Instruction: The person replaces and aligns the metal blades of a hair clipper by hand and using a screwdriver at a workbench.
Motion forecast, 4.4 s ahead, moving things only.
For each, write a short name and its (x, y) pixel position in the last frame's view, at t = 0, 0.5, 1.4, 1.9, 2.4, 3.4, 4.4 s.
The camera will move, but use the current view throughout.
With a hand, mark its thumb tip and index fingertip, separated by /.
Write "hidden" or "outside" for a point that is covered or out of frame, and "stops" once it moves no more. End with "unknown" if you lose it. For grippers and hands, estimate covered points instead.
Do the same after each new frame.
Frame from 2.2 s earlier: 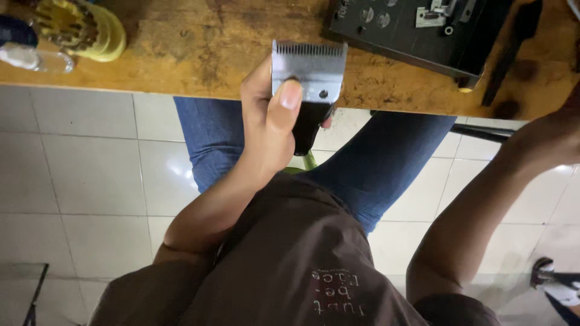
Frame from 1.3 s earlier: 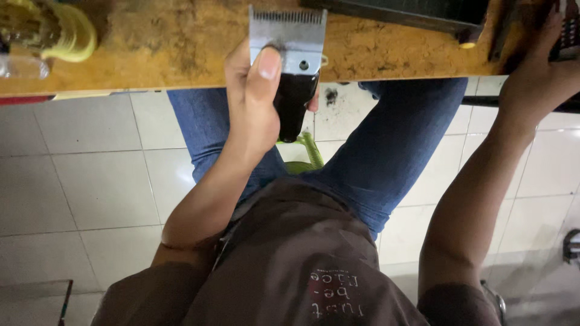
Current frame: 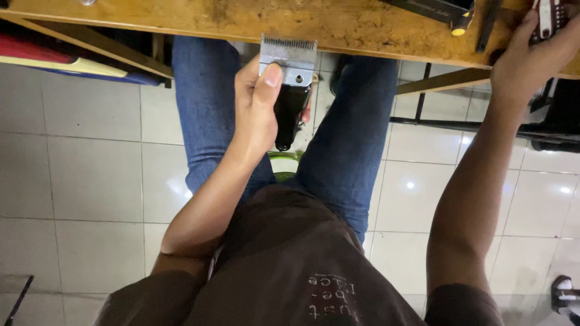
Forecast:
black hair clipper with silver blade: (287, 92) (270, 98) (250, 96) (177, 132) (169, 122) (193, 138) (192, 155)
left hand: (272, 68)/(299, 68) (254, 77)/(287, 78) (226, 83)/(261, 75) (143, 132)/(199, 106) (135, 116)/(198, 112) (175, 127)/(211, 133) (173, 134)/(195, 135)
right hand: (532, 24)/(574, 2) (538, 20)/(562, 8) (555, 47)/(532, 33) (298, 85)/(297, 79) (264, 70)/(269, 68) (273, 56)/(274, 58) (267, 31)/(267, 31)

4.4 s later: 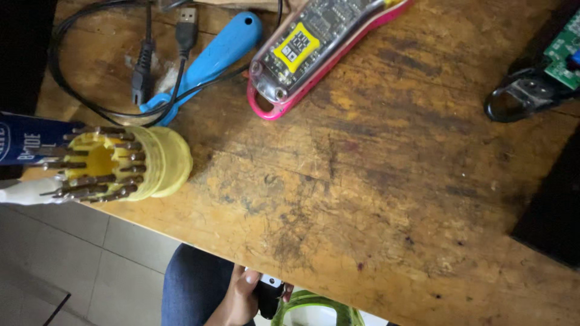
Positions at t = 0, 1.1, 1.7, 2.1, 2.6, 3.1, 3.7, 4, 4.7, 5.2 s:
black hair clipper with silver blade: (270, 292) (274, 299) (298, 257) (327, 320) outside outside outside outside outside outside
green plastic stool: (317, 312) (317, 312) (317, 312) (317, 312) (317, 312) outside outside outside (410, 297) outside
left hand: (254, 271)/(276, 253) (255, 284)/(271, 248) (285, 250)/(316, 234) outside/(354, 281) (386, 320)/(416, 305) outside outside outside unknown
right hand: (370, 103)/(370, 104) (361, 98)/(362, 97) (353, 118)/(353, 116) (403, 256)/(409, 248) outside outside outside (380, 319)/(387, 321) (381, 318)/(383, 314) outside

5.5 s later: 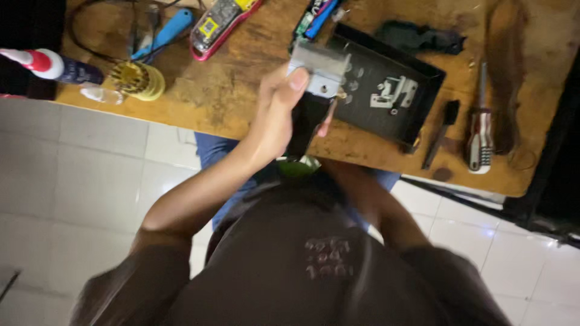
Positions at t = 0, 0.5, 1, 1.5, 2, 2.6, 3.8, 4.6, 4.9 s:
black hair clipper with silver blade: (313, 95) (285, 120) (289, 116) (290, 110) (320, 106) (337, 111) (342, 112) (344, 120) (345, 120)
shallow black box tray: (382, 89) (383, 94) (367, 98) (359, 87) stops
spare metal blade assembly: (393, 93) (403, 102) (384, 100) (381, 83) stops
small silver screw: (342, 113) (342, 113) (342, 113) (346, 103) (350, 93) (363, 76) (360, 66) (361, 74) (363, 73)
left hand: (300, 87)/(324, 103) (266, 88)/(307, 103) (272, 91)/(308, 105) (271, 83)/(310, 97) (314, 82)/(334, 96) (333, 87)/(349, 97) (344, 98)/(355, 94) (347, 112)/(352, 106) (343, 110)/(352, 107)
right hand: (280, 202)/(276, 201) (358, 148)/(363, 132) (358, 146)/(362, 130) (334, 125)/(328, 119) (354, 120)/(357, 110) (372, 116)/(376, 102) (357, 116)/(376, 59) (357, 121)/(371, 70) (359, 123)/(371, 72)

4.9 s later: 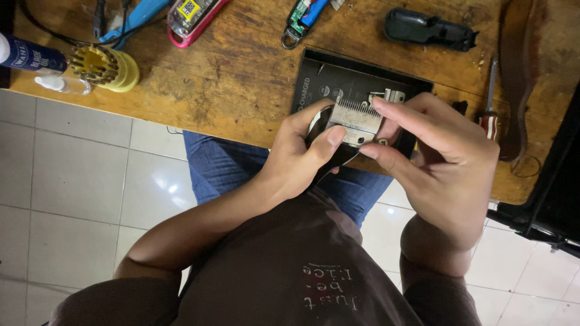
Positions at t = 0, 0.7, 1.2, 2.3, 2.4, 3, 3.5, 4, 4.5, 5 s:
small silver screw: (382, 142) (386, 145) (385, 144) (386, 150) (396, 155) (348, 141) (347, 136) (358, 141) (362, 143) (361, 146)
left hand: (342, 130)/(351, 121) (333, 129)/(353, 125) (341, 133)/(353, 130) (346, 138)/(349, 126) (343, 135)/(349, 124) (344, 128)/(351, 126) (342, 128)/(352, 124) (350, 136)/(355, 129) (351, 141)/(357, 129) (352, 142)/(353, 128)
right hand: (360, 150)/(379, 100) (364, 152)/(384, 101) (357, 157)/(379, 98) (368, 155)/(391, 111) (379, 154)/(403, 129) (348, 149)/(365, 138) (343, 149)/(355, 144) (356, 147)/(368, 145) (352, 158)/(371, 123) (358, 152)/(372, 120)

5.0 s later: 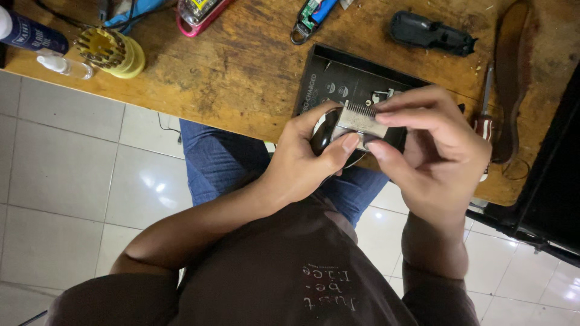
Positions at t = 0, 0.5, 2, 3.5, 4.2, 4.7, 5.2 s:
screwdriver with red and white handle: (484, 129) (484, 129) (520, 149) (519, 172) (528, 181) (536, 170) (543, 174)
small silver screw: (367, 145) (364, 143) (361, 124) (377, 133) (380, 132) (378, 133) (372, 133)
left hand: (359, 141)/(359, 127) (356, 137)/(359, 130) (348, 111)/(359, 131) (366, 121)/(370, 131) stops
right hand: (367, 149)/(382, 118) (369, 144)/(381, 130) (514, 164)/(537, 156) outside (553, 203)/(572, 175) (531, 203)/(559, 178) (507, 200)/(542, 178)

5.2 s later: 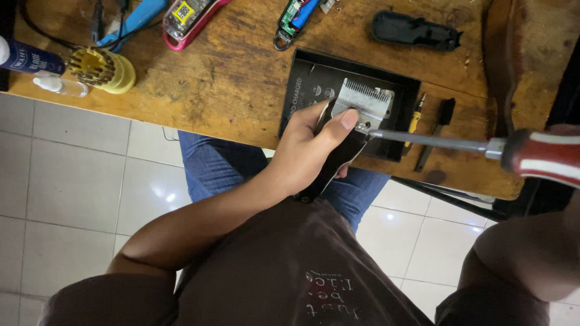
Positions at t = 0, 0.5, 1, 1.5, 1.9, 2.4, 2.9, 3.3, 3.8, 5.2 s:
screwdriver with red and white handle: (536, 154) (406, 163) (398, 148) (383, 153) (369, 165) (354, 166) (407, 137) (417, 115) (410, 106) (451, 104)
small silver screw: (362, 126) (363, 120) (357, 117) (354, 116) (354, 118) (360, 120) (365, 123) (367, 119) (360, 117) (362, 113)
right hand: (502, 183)/(535, 158) (370, 154)/(381, 132) (347, 135)/(370, 117) (344, 136)/(366, 112) (357, 131)/(362, 121) (348, 136)/(351, 116) (362, 146)/(377, 119) (375, 126)/(385, 114) (365, 125)/(376, 117) (420, 109)/(420, 89)

